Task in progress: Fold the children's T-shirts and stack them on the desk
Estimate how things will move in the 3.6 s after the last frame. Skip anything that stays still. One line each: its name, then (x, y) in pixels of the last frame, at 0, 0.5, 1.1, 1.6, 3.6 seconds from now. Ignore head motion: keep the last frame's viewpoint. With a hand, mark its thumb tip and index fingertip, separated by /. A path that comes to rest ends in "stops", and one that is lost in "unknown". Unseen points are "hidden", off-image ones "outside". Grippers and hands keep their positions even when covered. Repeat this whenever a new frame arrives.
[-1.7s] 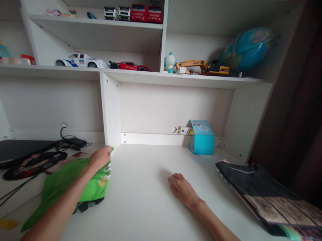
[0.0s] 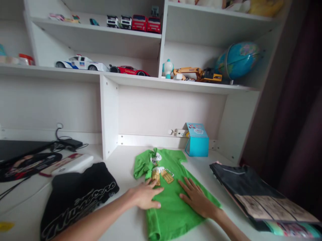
green T-shirt with beer mug print: (171, 193) (171, 199) (168, 194) (168, 193) (171, 200)
left hand: (161, 207)/(164, 186) (155, 168)/(156, 166) (143, 164)/(142, 161) (143, 162)/(144, 155) (122, 165)/(118, 164)
right hand: (180, 196)/(180, 182) (189, 180)/(188, 173) (189, 170)/(190, 165) (178, 167)/(181, 160) unknown

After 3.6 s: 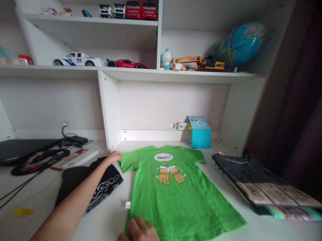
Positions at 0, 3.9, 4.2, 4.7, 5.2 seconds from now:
green T-shirt with beer mug print: (174, 189) (167, 186) (167, 187) (169, 193) (170, 196)
left hand: (125, 158)/(121, 158) (172, 158)/(168, 150) (173, 159)/(168, 150) (166, 230)/(170, 204) (146, 215)/(152, 214)

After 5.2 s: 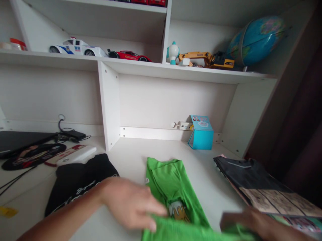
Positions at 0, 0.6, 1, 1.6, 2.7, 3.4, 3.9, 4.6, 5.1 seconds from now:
green T-shirt with beer mug print: (174, 204) (170, 180) (168, 178) (176, 188) (184, 192) (222, 179) (237, 180) (253, 181) (253, 181)
black T-shirt with white lettering: (80, 181) (80, 181) (80, 181) (80, 181) (80, 181) (80, 181) (80, 181) (87, 189) (113, 176)
left hand: (147, 225)/(153, 224) (152, 159)/(152, 156) (153, 155)/(155, 152) (153, 169)/(162, 165) (161, 178)/(159, 167) (200, 170)/(204, 157) (243, 197)/(233, 174) (98, 166)/(97, 166) (122, 158)/(128, 155)

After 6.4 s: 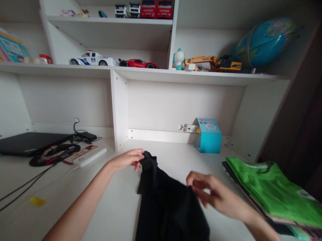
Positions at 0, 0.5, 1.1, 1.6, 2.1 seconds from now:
black T-shirt with white lettering: (169, 204) (144, 188) (144, 188) (167, 158) (166, 173)
left hand: (144, 159)/(145, 160) (155, 141)/(153, 135) (128, 155)/(123, 156) (128, 117)/(128, 116) (154, 148)/(151, 143)
right hand: (194, 189)/(192, 190) (182, 140)/(182, 138) (180, 160)/(181, 160) (220, 116)/(221, 114) (180, 147)/(182, 144)

